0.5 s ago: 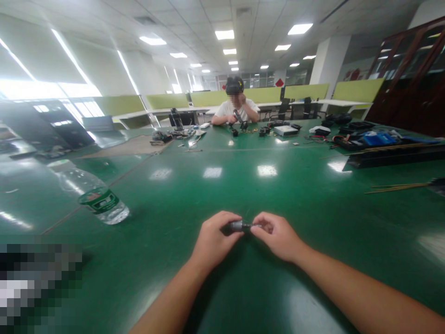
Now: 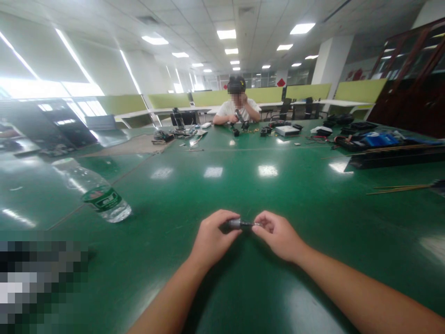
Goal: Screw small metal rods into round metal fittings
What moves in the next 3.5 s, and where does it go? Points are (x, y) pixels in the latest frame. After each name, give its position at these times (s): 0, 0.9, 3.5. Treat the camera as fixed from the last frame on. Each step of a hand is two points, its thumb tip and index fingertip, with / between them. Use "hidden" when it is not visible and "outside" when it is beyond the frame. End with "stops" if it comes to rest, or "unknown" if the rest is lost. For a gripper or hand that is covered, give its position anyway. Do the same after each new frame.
left hand: (238, 230)/(240, 220) (234, 227)/(239, 217) (251, 243)/(257, 222)
right hand: (254, 228)/(255, 227) (254, 227)/(256, 227) (254, 219)/(258, 236)

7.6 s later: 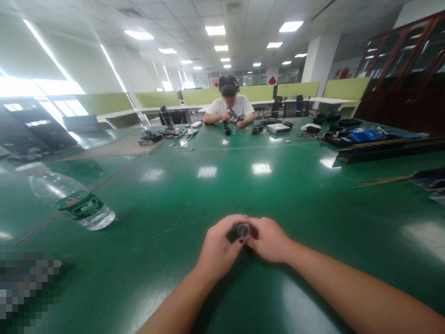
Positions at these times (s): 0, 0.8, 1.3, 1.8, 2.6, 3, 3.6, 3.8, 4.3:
right hand: (247, 238)/(244, 237) (247, 237)/(243, 238) (247, 235)/(242, 230) (250, 231)/(245, 219) (250, 232)/(244, 224) (247, 234)/(244, 228) stops

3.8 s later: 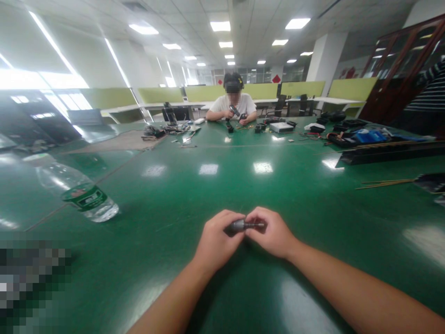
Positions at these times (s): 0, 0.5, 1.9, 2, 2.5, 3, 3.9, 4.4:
round metal fitting with shaft: (238, 225) (237, 226) (236, 226) (236, 226) (235, 225) (233, 224) (228, 219) (214, 210)
left hand: (243, 230)/(248, 221) (241, 231)/(246, 222) (240, 230)/(246, 222) (240, 230)/(246, 222) (240, 229)/(244, 220) (237, 227)/(241, 218) (232, 225)/(236, 214) (220, 215)/(221, 206)

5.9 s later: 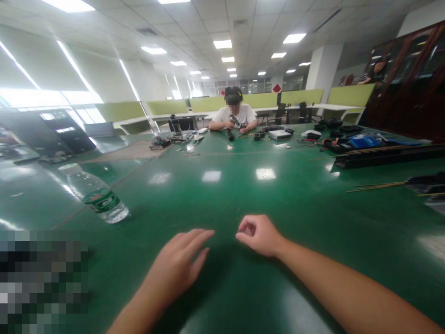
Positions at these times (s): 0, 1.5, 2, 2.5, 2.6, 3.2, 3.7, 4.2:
round metal fitting with shaft: hidden (73, 297) (115, 262) (142, 240) (170, 228) (235, 229) stops
right hand: (238, 236)/(241, 235) (232, 247)/(237, 247) (232, 248)/(237, 247) (232, 248)/(237, 247) (232, 248)/(237, 247) (245, 240)/(246, 237) (240, 240)/(244, 236) (238, 241)/(242, 235)

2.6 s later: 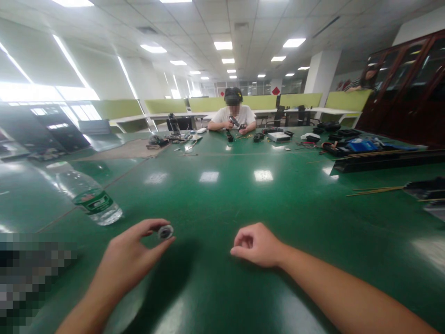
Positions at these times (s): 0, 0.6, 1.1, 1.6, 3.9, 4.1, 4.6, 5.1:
round metal fitting with shaft: (165, 232) (234, 232) (235, 232) (234, 231) (228, 224) (230, 225) (232, 229) (233, 230)
small metal rod: hidden hidden hidden hidden (244, 221) (245, 225) (249, 229) (249, 229)
left hand: (172, 238)/(168, 227) (238, 238)/(241, 227) (238, 240)/(240, 229) (237, 239)/(239, 227) (236, 230)/(237, 217) (234, 231)/(237, 218) (236, 234)/(238, 226) (238, 235)/(239, 226)
right hand: (231, 253)/(236, 251) (245, 244)/(245, 241) (239, 245)/(243, 240) (237, 246)/(242, 240) unknown

